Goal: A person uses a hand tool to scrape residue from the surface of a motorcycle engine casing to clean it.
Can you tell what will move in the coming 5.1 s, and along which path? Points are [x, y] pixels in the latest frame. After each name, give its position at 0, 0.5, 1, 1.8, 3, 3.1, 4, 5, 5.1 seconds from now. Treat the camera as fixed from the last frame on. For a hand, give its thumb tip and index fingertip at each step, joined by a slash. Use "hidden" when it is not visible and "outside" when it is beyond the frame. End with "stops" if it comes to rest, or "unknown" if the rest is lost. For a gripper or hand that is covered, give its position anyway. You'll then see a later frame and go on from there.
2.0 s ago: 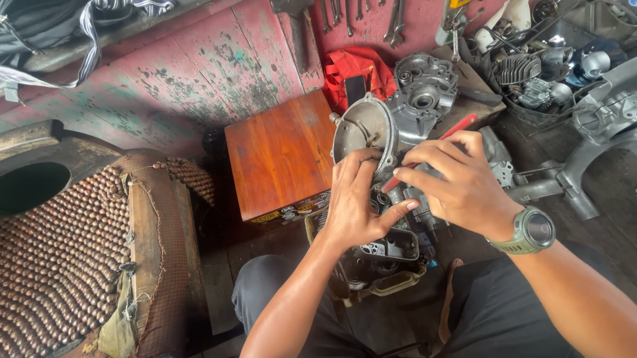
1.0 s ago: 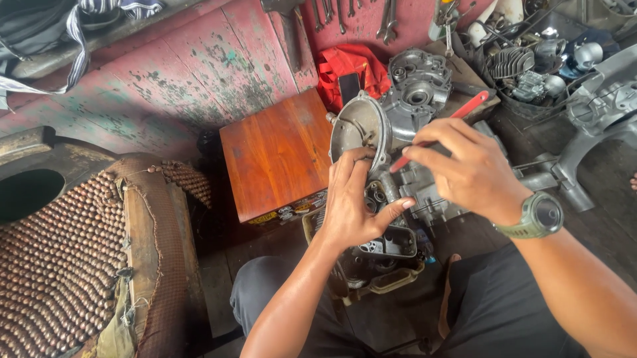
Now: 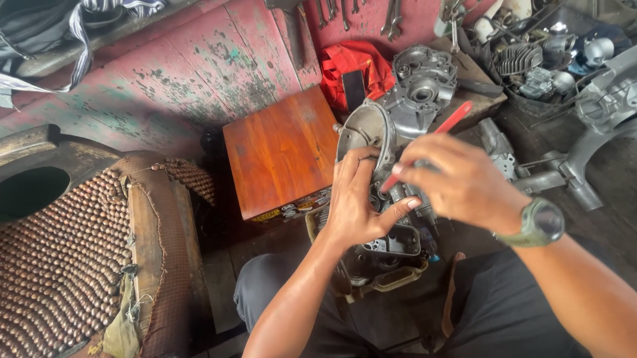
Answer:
round grey metal engine cover: [367, 142] [367, 140] [369, 137] [376, 151] [379, 163] stops
thin red scraper tool: [427, 146] [430, 144] [447, 133] [428, 154] [426, 155] [419, 160] [418, 158] [431, 150] [425, 159]
left hand: [414, 203]/[381, 178] [416, 203]/[383, 175] [408, 202]/[379, 157] [406, 204]/[387, 157] [402, 195]/[388, 168] [393, 190]/[387, 167] [404, 188]/[385, 183] [402, 185]/[379, 186] [403, 187]/[380, 185]
right hand: [410, 168]/[404, 177] [418, 161]/[412, 172] [430, 142]/[422, 147] [410, 161]/[409, 162] [413, 162]/[408, 165] [411, 163]/[397, 167] [405, 163]/[397, 169] [417, 154]/[408, 157] [408, 164]/[400, 166]

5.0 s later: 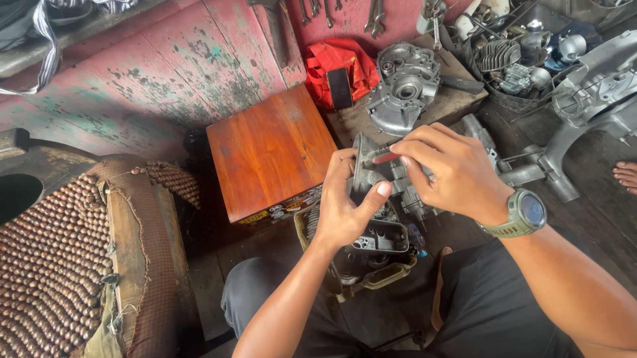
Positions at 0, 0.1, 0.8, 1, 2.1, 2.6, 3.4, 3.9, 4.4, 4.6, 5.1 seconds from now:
thin red scraper tool: [416, 148] [411, 157] [407, 161] [412, 156] [410, 159] [416, 147] [421, 145] [413, 159] [426, 146] [427, 142] [417, 155]
left hand: [388, 184]/[366, 186] [390, 186]/[367, 185] [393, 190]/[368, 184] [391, 188]/[370, 183] [395, 189]/[370, 183] [396, 192]/[372, 179] [372, 191]/[374, 159] [356, 194]/[367, 170] [355, 206]/[357, 191] [358, 208]/[356, 193] [364, 208]/[362, 190]
right hand: [403, 153]/[394, 156] [394, 163]/[386, 165] [392, 164]/[385, 167] [396, 161]/[389, 163] [391, 166]/[384, 170] [396, 156]/[397, 156] [404, 153]/[404, 144] [395, 165]/[390, 160] [399, 155]/[409, 161] [400, 157]/[408, 159] [391, 172]/[393, 165]

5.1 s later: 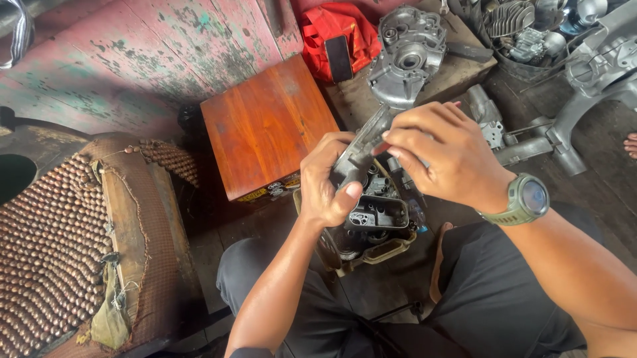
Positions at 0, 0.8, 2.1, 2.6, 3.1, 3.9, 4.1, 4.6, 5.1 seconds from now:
thin red scraper tool: [416, 127] [425, 103] [416, 123] [436, 122] [425, 122] [440, 112] [431, 124] [438, 112] [431, 119]
left hand: [357, 185]/[358, 165] [349, 185]/[354, 172] [315, 163]/[348, 160] [335, 171]/[349, 169] [349, 173]/[363, 168] [317, 174]/[353, 174] [340, 173]/[362, 178] [322, 168]/[350, 172] [314, 163]/[347, 170]
right hand: [389, 146]/[391, 139] [400, 119]/[400, 118] [392, 127]/[400, 132] [400, 129]/[393, 120] [392, 139]/[382, 143] [399, 127]/[396, 125] [388, 145]/[389, 143] [395, 126]/[400, 125] [388, 136]/[394, 138]

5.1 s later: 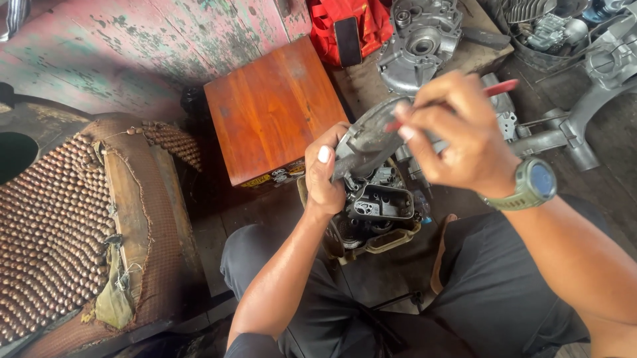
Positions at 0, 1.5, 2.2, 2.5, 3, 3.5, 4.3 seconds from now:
round grey metal engine cover: [369, 139] [371, 108] [377, 99] [378, 103] [384, 106] [386, 105] [393, 116]
thin red scraper tool: [451, 106] [431, 120] [452, 105] [454, 103] [440, 122] [467, 94] [452, 93]
left hand: [326, 149]/[358, 159] [366, 172]/[364, 143] [359, 169]/[355, 144] [361, 171]/[354, 152] [374, 165]/[361, 160] [374, 163]/[355, 163] [383, 172]/[366, 164]
right hand: [404, 124]/[409, 125] [390, 135]/[410, 148] [414, 116]/[416, 122] [415, 115]/[412, 111] [398, 142]/[392, 137] [420, 113]/[413, 105] [433, 118]/[403, 126]

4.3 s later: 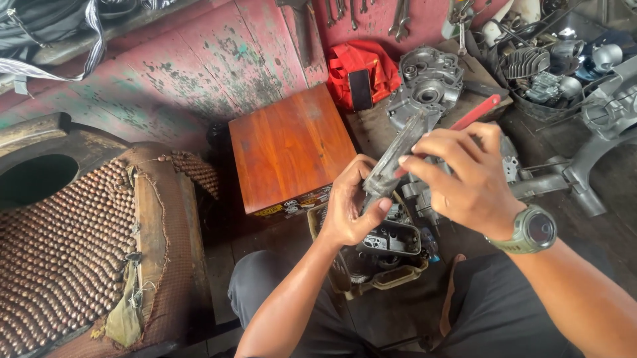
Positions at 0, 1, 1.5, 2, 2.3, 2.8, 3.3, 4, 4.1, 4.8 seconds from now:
thin red scraper tool: [447, 136] [441, 130] [450, 122] [447, 126] [442, 131] [464, 117] [449, 129] [460, 117] [473, 108] [468, 120]
left hand: [388, 200]/[374, 194] [395, 188]/[383, 175] [397, 193]/[380, 179] [405, 195]/[386, 183] [403, 193]/[385, 183] [402, 193]/[386, 186] [403, 193]/[387, 185] [397, 187]/[382, 182] stops
right hand: [432, 156]/[407, 162] [416, 153]/[402, 153] [423, 144]/[411, 141] [422, 154]/[411, 152] [422, 161]/[404, 157] [439, 135]/[429, 132] [416, 163]/[409, 153] [423, 142]/[426, 143] [445, 125]/[437, 124] [426, 144]/[430, 149]

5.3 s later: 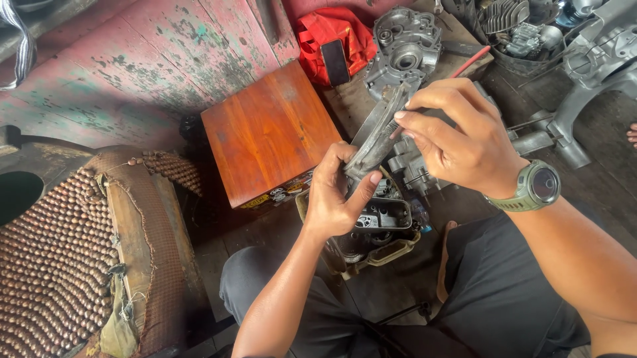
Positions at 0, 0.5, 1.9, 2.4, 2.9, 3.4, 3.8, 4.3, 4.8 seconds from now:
thin red scraper tool: [442, 87] [442, 93] [428, 83] [440, 72] [434, 78] [424, 91] [421, 94] [459, 64] [434, 93]
left hand: [375, 172]/[360, 169] [376, 176]/[359, 170] [377, 174]/[360, 168] [379, 176]/[364, 168] [361, 164]/[366, 170] stops
right hand: [405, 118]/[402, 118] [424, 117]/[405, 126] [389, 146]/[406, 131] [399, 124]/[418, 115] [380, 146]/[400, 127] [373, 163]/[389, 144] [372, 170]/[380, 146] [405, 119]/[412, 97] [387, 157]/[391, 133]

